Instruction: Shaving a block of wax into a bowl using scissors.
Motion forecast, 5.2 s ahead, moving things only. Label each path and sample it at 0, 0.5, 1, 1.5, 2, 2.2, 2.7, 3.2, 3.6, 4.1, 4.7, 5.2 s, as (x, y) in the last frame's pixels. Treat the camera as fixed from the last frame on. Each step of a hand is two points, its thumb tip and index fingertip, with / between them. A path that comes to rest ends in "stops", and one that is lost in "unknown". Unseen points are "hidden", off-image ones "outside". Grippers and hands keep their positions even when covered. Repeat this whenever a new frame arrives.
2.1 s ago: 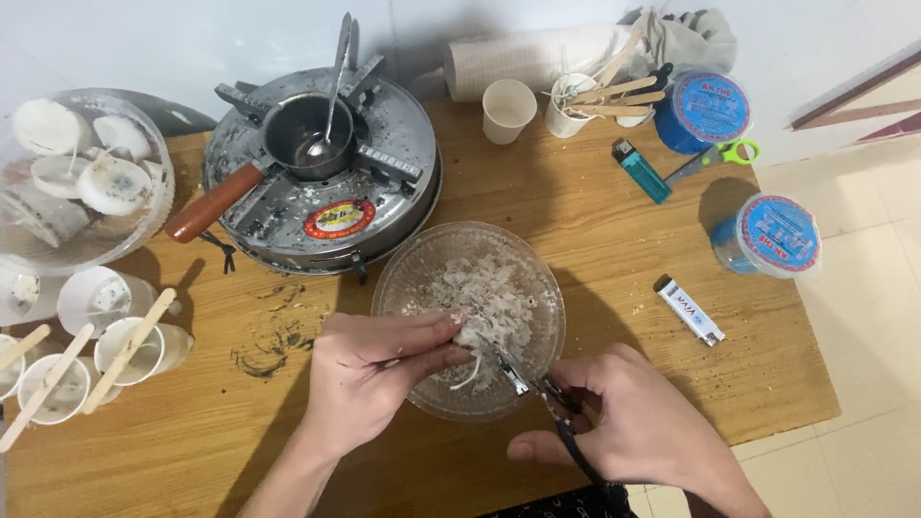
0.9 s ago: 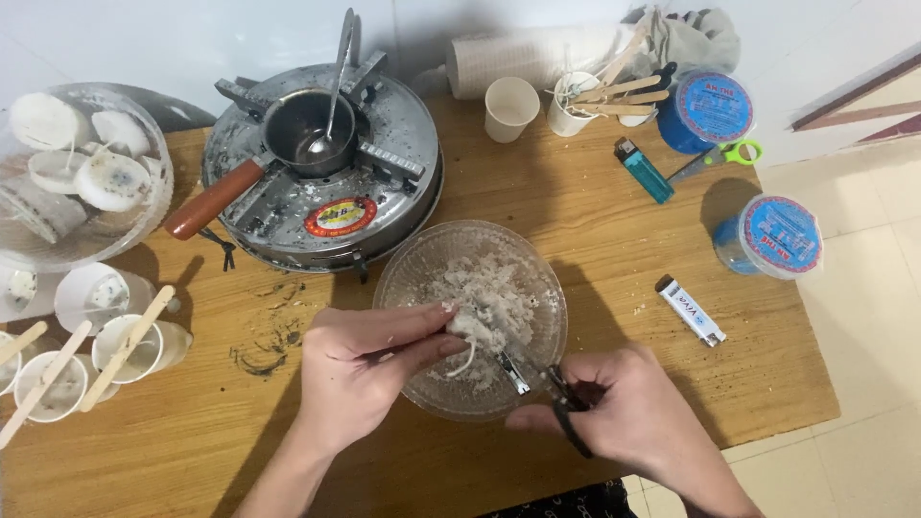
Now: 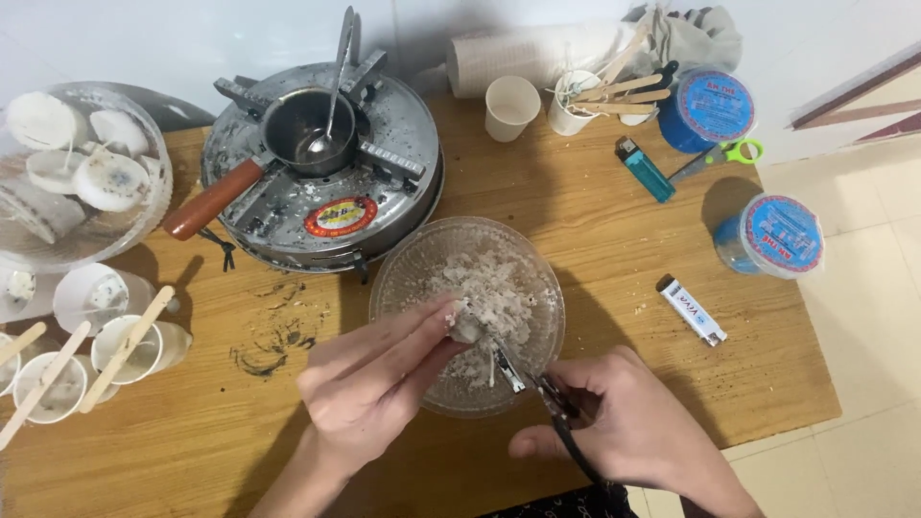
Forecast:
white wax block with wick: (465, 324) (463, 315) (453, 307) (474, 330) (474, 325) (468, 316) (472, 326) (470, 318) (464, 319) (457, 319) (459, 320) (463, 309)
left hand: (462, 338)/(451, 316) (455, 333)/(440, 314) (442, 321)/(427, 304) (464, 343)/(453, 324) (457, 341)/(451, 319) (454, 335)/(443, 315) (465, 340)/(444, 312) (452, 330)/(453, 298) (442, 333)/(446, 311) (437, 324)/(430, 304) (445, 331)/(440, 319) (440, 325)/(437, 303)
right hand: (503, 450)/(592, 419) (508, 439)/(596, 425) (509, 432)/(596, 425) (505, 458)/(599, 428) (510, 433)/(600, 424) (513, 435)/(603, 426) (510, 459)/(605, 428) (512, 416)/(587, 413) (517, 407)/(581, 419) (510, 448)/(608, 425) (501, 433)/(585, 428) (513, 436)/(599, 427)

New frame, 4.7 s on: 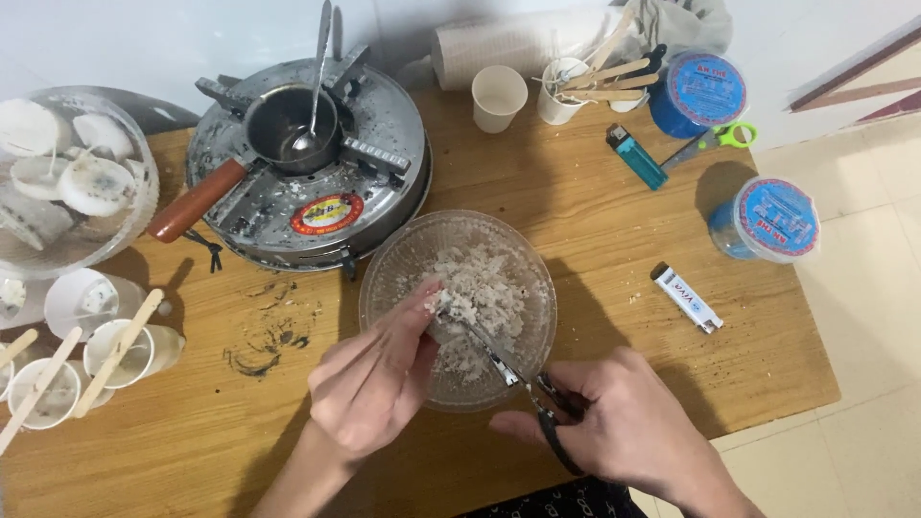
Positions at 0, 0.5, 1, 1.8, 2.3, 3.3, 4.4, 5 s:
white wax block with wick: (446, 315) (449, 304) (454, 320) (458, 330) (461, 332) (446, 318) (452, 328) (455, 337)
black-handled scissors: (528, 381) (537, 383) (537, 381) (537, 377) (536, 376) (564, 364) (527, 382) (529, 384)
left hand: (432, 327)/(426, 315) (427, 321)/(422, 299) (448, 337)/(435, 301) (455, 352)/(449, 314) (458, 352)/(452, 317) (444, 346)/(435, 303) (457, 351)/(451, 309) (457, 362)/(448, 315)
right hand: (495, 427)/(579, 420) (507, 430)/(594, 419) (499, 447)/(587, 418) (499, 442)/(588, 414) (499, 435)/(594, 411) (537, 397)/(570, 400) (482, 437)/(569, 424) (486, 449)/(573, 425)

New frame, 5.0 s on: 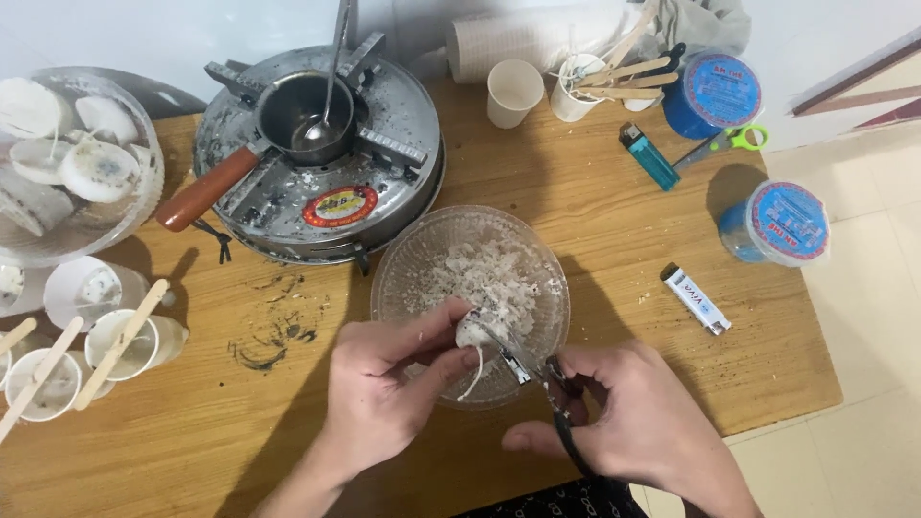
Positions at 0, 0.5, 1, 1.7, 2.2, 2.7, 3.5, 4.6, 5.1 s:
white wax block with wick: (475, 331) (480, 332) (468, 320) (545, 329) (549, 328) (457, 302) (477, 333) (490, 349) (480, 335)
black-handled scissors: (544, 380) (552, 379) (571, 354) (535, 340) (537, 338) (572, 363) (546, 383) (559, 390) (556, 383)
left hand: (476, 357)/(468, 308) (477, 356)/(474, 318) (463, 346)/(457, 302) (542, 350)/(547, 313) (550, 354)/(540, 306) (456, 330)/(452, 290) (479, 360)/(474, 326) (481, 369)/(476, 344) (475, 356)/(466, 336)
right hand: (500, 445)/(590, 422) (515, 427)/(608, 418) (549, 410)/(609, 397) (555, 376)/(581, 369) (561, 381)/(589, 316) (551, 441)/(611, 364) (513, 463)/(588, 376) (529, 462)/(597, 378) (518, 437)/(596, 379)

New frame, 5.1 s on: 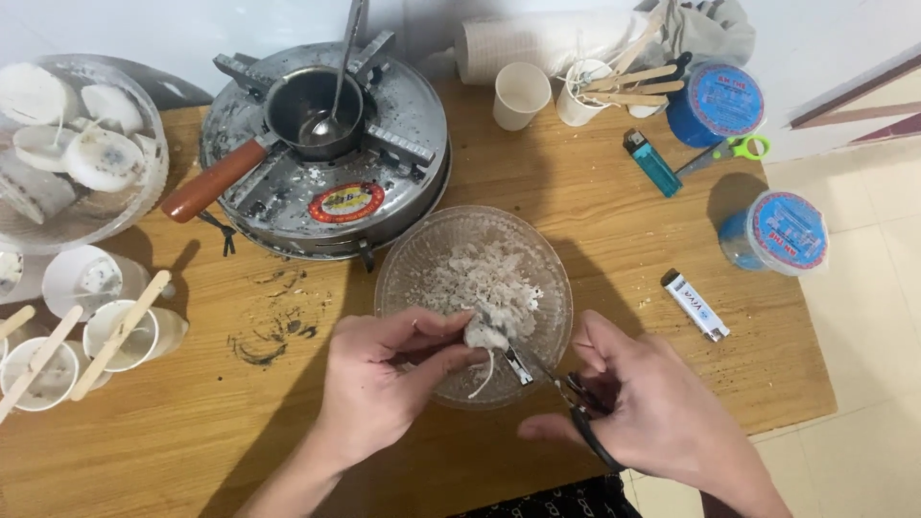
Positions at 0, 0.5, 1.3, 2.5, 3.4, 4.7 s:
white wax block with wick: (485, 334) (486, 332) (485, 329) (471, 309) (471, 312) (472, 317)
black-handled scissors: (558, 384) (554, 381) (556, 378) (542, 358) (541, 370) (542, 374)
left hand: (480, 354)/(472, 334) (482, 357)/(474, 326) (481, 357)/(471, 325) (479, 330)/(469, 298) (484, 333)/(473, 314) (474, 338)/(469, 313)
right hand: (519, 437)/(598, 381) (518, 467)/(594, 372) (526, 472)/(593, 369) (500, 413)/(590, 372) (527, 392)/(563, 363) (504, 421)/(546, 371)

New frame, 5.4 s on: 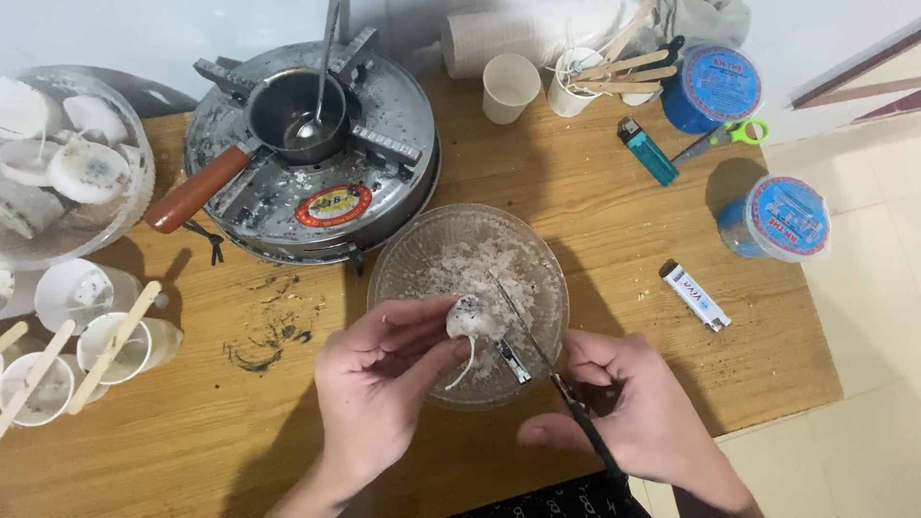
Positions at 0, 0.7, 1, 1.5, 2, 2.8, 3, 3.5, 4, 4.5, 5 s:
white wax block with wick: (469, 318) (467, 314) (473, 309) (486, 306) (485, 310) (464, 305) (463, 303) (464, 323) (484, 337) (480, 330) (466, 314)
left hand: (470, 350)/(454, 307) (471, 331)/(467, 288) (479, 337)/(465, 284) (495, 341)/(477, 277) (483, 340)/(477, 294) (460, 334)/(454, 289) (460, 333)/(445, 289) (466, 332)/(454, 302) (485, 349)/(470, 317) (469, 347)/(461, 312) (453, 331)/(445, 293)
right hand: (514, 433)/(616, 393) (515, 430)/(607, 389) (512, 409)/(609, 383) (517, 423)/(609, 382) (515, 438)/(602, 380) (501, 415)/(600, 415) (503, 420)/(605, 413) (489, 443)/(597, 409) (499, 444)/(602, 398) (508, 408)/(608, 404) (508, 422)/(607, 395)

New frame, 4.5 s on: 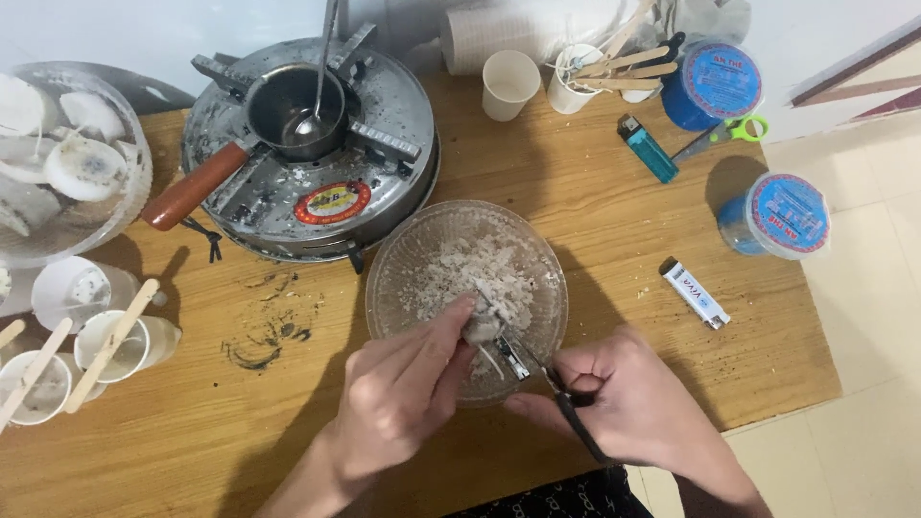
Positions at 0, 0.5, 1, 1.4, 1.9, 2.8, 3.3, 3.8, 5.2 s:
white wax block with wick: (481, 327) (466, 311) (478, 328) (472, 322) (484, 321) (473, 327) (468, 313) (477, 328) (477, 320)
left hand: (469, 344)/(461, 309) (453, 328)/(445, 290) (475, 342)/(464, 311) (461, 339)/(453, 308) (472, 338)/(465, 305) (476, 339)/(461, 306) (458, 334)/(450, 304) (479, 342)/(461, 317) (473, 343)/(457, 305)
right hand: (508, 406)/(608, 401) (509, 419)/(607, 392) (501, 447)/(604, 398) (498, 424)/(600, 414) (499, 401)/(601, 401) (491, 437)/(597, 409) (500, 418)/(601, 409) (492, 450)/(596, 406) (507, 433)/(608, 397)

